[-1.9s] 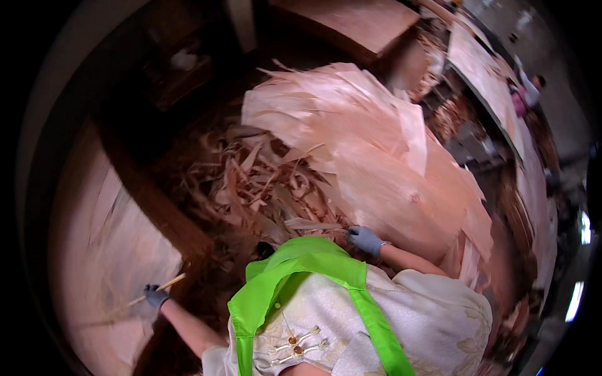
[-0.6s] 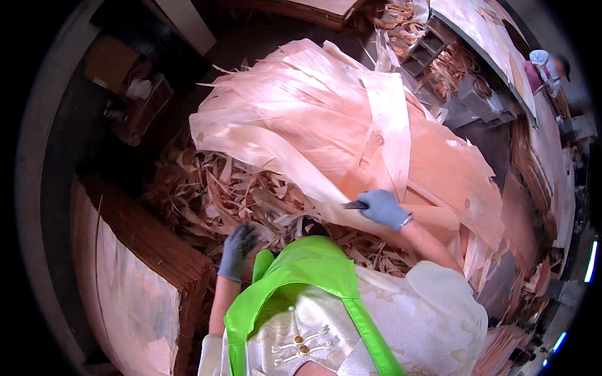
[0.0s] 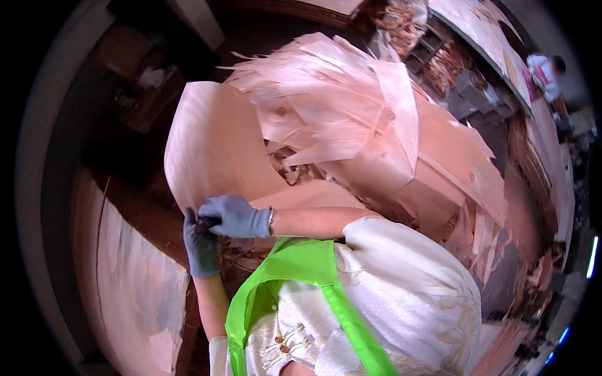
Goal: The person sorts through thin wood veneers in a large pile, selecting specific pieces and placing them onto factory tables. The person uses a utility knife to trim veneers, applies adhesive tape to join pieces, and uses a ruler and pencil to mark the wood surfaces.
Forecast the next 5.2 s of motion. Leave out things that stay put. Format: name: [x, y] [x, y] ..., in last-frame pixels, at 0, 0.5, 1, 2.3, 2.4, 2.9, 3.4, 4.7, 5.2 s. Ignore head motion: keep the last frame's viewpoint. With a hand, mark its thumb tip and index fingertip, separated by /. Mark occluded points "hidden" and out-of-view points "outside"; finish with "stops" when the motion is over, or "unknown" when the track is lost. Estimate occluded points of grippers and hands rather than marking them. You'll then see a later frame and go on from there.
wood veneer sheet with a round knot: [230, 160] [113, 205] [124, 318] outside outside outside outside [284, 374] [299, 361]
black utility knife: [209, 221] [109, 289] [139, 366] outside outside hidden hidden outside outside
left hand: [189, 215]/[200, 209] [161, 308]/[141, 319] outside outside outside outside outside [311, 375]/[321, 374] [348, 367]/[352, 367]
right hand: [210, 226]/[208, 220] [115, 298]/[116, 299] [141, 373]/[144, 372] outside outside outside outside outside outside

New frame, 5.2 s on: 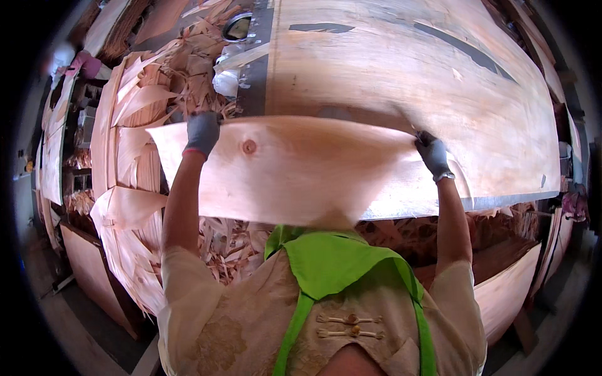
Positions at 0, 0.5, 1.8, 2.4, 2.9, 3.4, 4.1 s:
wood veneer sheet with a round knot: [287, 169] [313, 148] [321, 147] [316, 149] [311, 152] [311, 153] [325, 151]
black utility knife: [420, 137] [405, 105] [354, 103] [377, 137] [338, 134] [298, 132] [360, 143]
left hand: [216, 120]/[218, 115] [306, 144]/[288, 121] [284, 123]/[280, 109] [286, 121]/[280, 106] [289, 120]/[280, 101] [288, 119]/[279, 100] [294, 129]/[297, 120]
right hand: [417, 143]/[418, 135] [402, 106]/[400, 99] [359, 105]/[360, 104] [374, 145]/[375, 135] [285, 110]/[288, 110] [305, 142]/[306, 139] [370, 140]/[356, 140]

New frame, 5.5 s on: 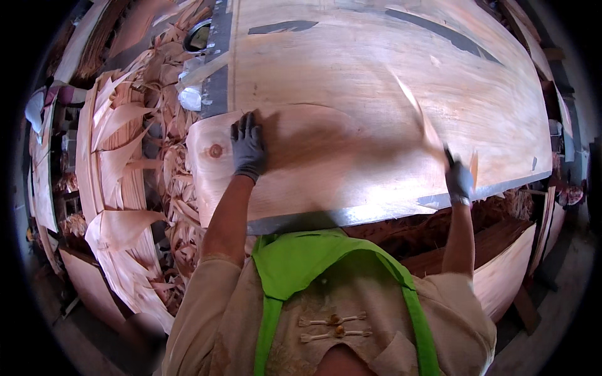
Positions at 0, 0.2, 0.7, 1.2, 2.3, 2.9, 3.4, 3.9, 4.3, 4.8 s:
wood veneer sheet with a round knot: [287, 162] [281, 162] [257, 166] [230, 180] [453, 25] [428, 72] [439, 72] stops
black utility knife: [449, 155] [416, 143] [310, 115] [316, 113] [489, 128] [515, 39] hidden hidden [504, 107] [486, 117]
thin pointed veneer offcut: [425, 127] [443, 216] hidden hidden hidden hidden hidden hidden hidden hidden
strip of white perforated tape: hidden hidden hidden hidden hidden hidden hidden outside [503, 127] [467, 138]
left hand: [262, 133]/[261, 122] [263, 134]/[261, 124] [260, 155]/[247, 131] [184, 213]/[178, 199] [467, 7]/outside [416, 115]/[426, 103] [247, 231]/[241, 217] [362, 26]/outside [553, 73]/[538, 62] [480, 34]/[470, 18]
right hand: [452, 169]/[455, 167] [449, 223]/[451, 214] [315, 125]/[318, 120] [315, 128]/[323, 122] [484, 130]/[480, 130] [510, 38]/[511, 31] unknown

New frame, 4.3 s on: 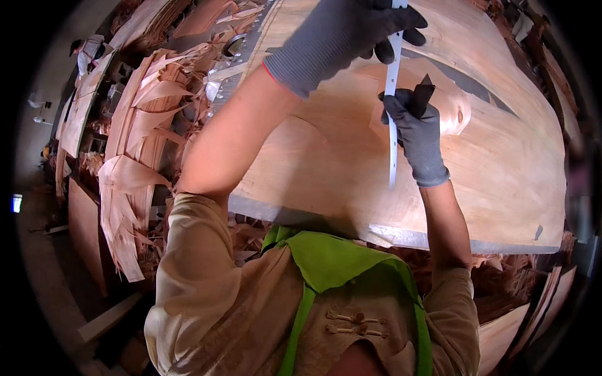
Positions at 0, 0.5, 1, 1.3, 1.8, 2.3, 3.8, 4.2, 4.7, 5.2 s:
wood veneer sheet with a round knot: [433, 99] [433, 99] [433, 99] [433, 99] [433, 99] [433, 99] [433, 99] [433, 99] [433, 99] [446, 108]
black utility knife: [420, 97] [404, 113] [344, 151] [345, 165] [307, 152] [296, 140] [267, 114] [259, 146] [348, 320] [387, 335]
strip of white perforated tape: [391, 103] [369, 128] [329, 152] [331, 161] [295, 142] [284, 133] hidden hidden hidden hidden
left hand: [419, 13]/[420, 21] [362, 25]/[370, 17] [312, 144]/[321, 141] [318, 147]/[332, 146] [290, 131]/[299, 119] [280, 122]/[288, 117] [236, 118]/[246, 109] [239, 125]/[247, 115] [359, 125]/[365, 113] [440, 77]/[439, 70]
right hand: [387, 97]/[384, 95] [370, 115]/[372, 114] [332, 147]/[330, 150] [333, 161]/[330, 167] [295, 148]/[294, 154] [286, 141]/[285, 146] [252, 110]/[257, 108] [250, 156]/[263, 145] [341, 313]/[340, 312] [385, 331]/[383, 329]

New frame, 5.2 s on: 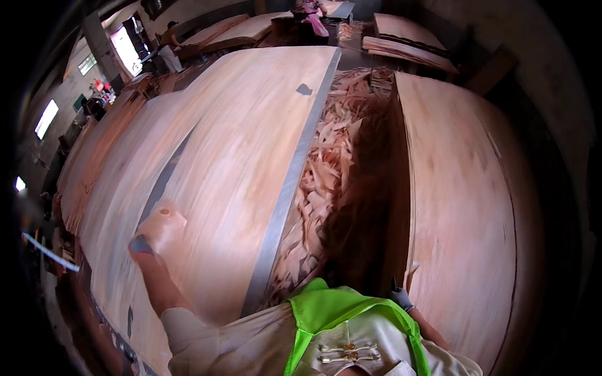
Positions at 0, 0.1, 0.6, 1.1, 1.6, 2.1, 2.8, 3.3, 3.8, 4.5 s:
wood veneer sheet with a round knot: [160, 230] [160, 226] [187, 71] [276, 110] [280, 113] [272, 105] [289, 105] [291, 112] [292, 104] [290, 101]
black utility knife: [394, 285] [399, 269] [400, 201] [381, 123] [326, 103] [309, 74] [329, 74] [331, 76] [315, 85] [300, 118]
left hand: [141, 227]/[140, 223] [134, 210]/[128, 206] [213, 97]/[220, 81] [287, 114]/[288, 104] [283, 138]/[274, 129] [258, 130]/[255, 124] [297, 119]/[293, 117] [310, 127]/[298, 123] [299, 114]/[287, 115] [292, 117]/[282, 116]
right hand: [387, 290]/[386, 291] [394, 273]/[394, 275] [396, 205]/[396, 209] [377, 127]/[377, 131] [324, 95]/[322, 102] [302, 72]/[304, 74] [321, 74]/[323, 75] [323, 76]/[326, 77] [320, 87]/[312, 87] [309, 115]/[304, 115]

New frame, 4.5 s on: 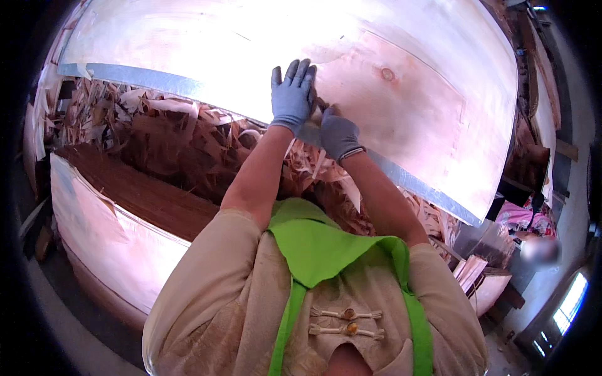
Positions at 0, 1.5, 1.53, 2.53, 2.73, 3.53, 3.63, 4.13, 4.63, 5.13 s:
wood veneer sheet with a round knot: [386, 103] [386, 103] [386, 103] [386, 103] [386, 103] [393, 111] [391, 111] [410, 80] outside outside
black utility knife: [323, 105] [368, 88] [375, 90] [419, 193] [391, 137] [394, 138] [397, 138] [389, 136] [392, 137] [430, 173]
left hand: [310, 87]/[314, 66] [363, 101]/[365, 75] [363, 101]/[368, 77] [354, 101]/[361, 81] [355, 99]/[363, 79] [370, 53]/[375, 38] [366, 52]/[370, 40] [382, 13]/[377, 7] [409, 24]/[413, 19] [377, 137]/[381, 132]
right hand: [326, 123]/[333, 114] [382, 93]/[387, 92] [385, 95]/[391, 94] [419, 200]/[419, 194] [392, 148]/[393, 144] [396, 149]/[394, 142] [398, 147]/[396, 139] [392, 146]/[390, 142] [388, 149]/[389, 145] [429, 175]/[427, 173]

